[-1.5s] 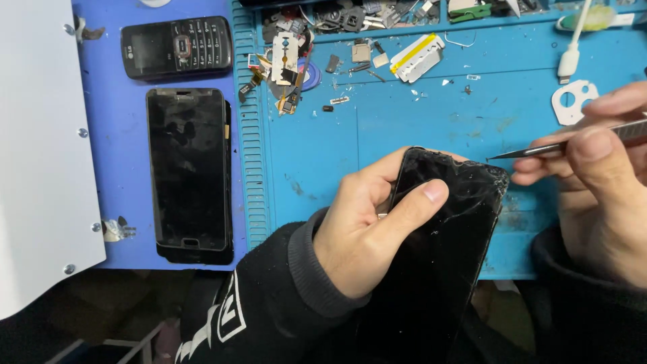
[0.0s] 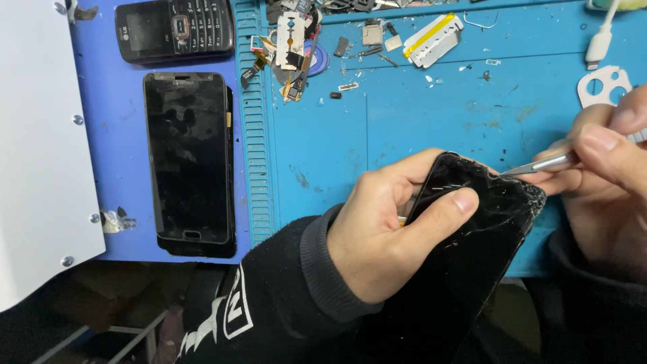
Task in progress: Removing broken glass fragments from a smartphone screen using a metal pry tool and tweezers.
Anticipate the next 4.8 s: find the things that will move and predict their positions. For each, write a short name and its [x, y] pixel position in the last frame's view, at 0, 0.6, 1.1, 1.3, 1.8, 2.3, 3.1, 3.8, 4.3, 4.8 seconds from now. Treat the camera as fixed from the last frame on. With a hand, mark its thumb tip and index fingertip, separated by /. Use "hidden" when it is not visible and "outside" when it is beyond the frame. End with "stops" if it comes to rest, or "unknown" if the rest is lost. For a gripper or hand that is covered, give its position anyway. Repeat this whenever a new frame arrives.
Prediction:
cracked black smartphone screen: [453, 263] [450, 265] [454, 269] [455, 272] [450, 277] [449, 271] [446, 276] [468, 267] [471, 251] [466, 258]
metal tweezers: [596, 152] [599, 155] [603, 167] [606, 169] [600, 169] [605, 163] [590, 177] outside outside outside
left hand: [472, 199]/[492, 195] [468, 201]/[492, 192] [476, 212]/[500, 204] [481, 220]/[505, 214] [479, 226]/[502, 220] [473, 220]/[496, 213] [471, 219]/[490, 208] [479, 235]/[498, 227] [472, 231]/[487, 223] [476, 233]/[499, 203]
right hand: [602, 138]/[612, 132] [601, 147]/[615, 142] [603, 148]/[623, 145] [602, 155]/[629, 142] [588, 163]/[621, 145] [599, 160]/[632, 144] [575, 166]/[598, 134] [599, 159]/[646, 151] [562, 159]/[585, 148] [603, 152]/[631, 139]

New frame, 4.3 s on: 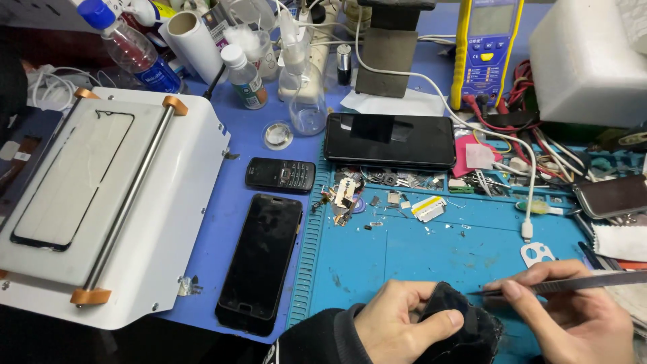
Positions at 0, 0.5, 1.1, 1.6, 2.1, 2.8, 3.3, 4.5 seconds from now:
cracked black smartphone screen: [457, 339] [454, 342] [452, 344] [451, 341] [451, 351] outside [444, 358] [455, 363]
metal tweezers: [571, 284] [575, 294] [578, 284] [587, 284] [577, 292] [558, 301] [547, 303] [544, 284]
left hand: [455, 320]/[466, 321] [456, 318]/[470, 305] [455, 310]/[470, 303] [457, 315]/[464, 301] [455, 319]/[467, 308] [455, 322]/[466, 318] [457, 320]/[469, 321] [462, 340]/[479, 331]
right hand: [511, 291]/[521, 284] [532, 288]/[543, 280] [526, 289]/[535, 276] [547, 278]/[555, 273] [539, 287]/[542, 281] [548, 294]/[554, 288] [544, 292]/[543, 285] [520, 307]/[520, 278]

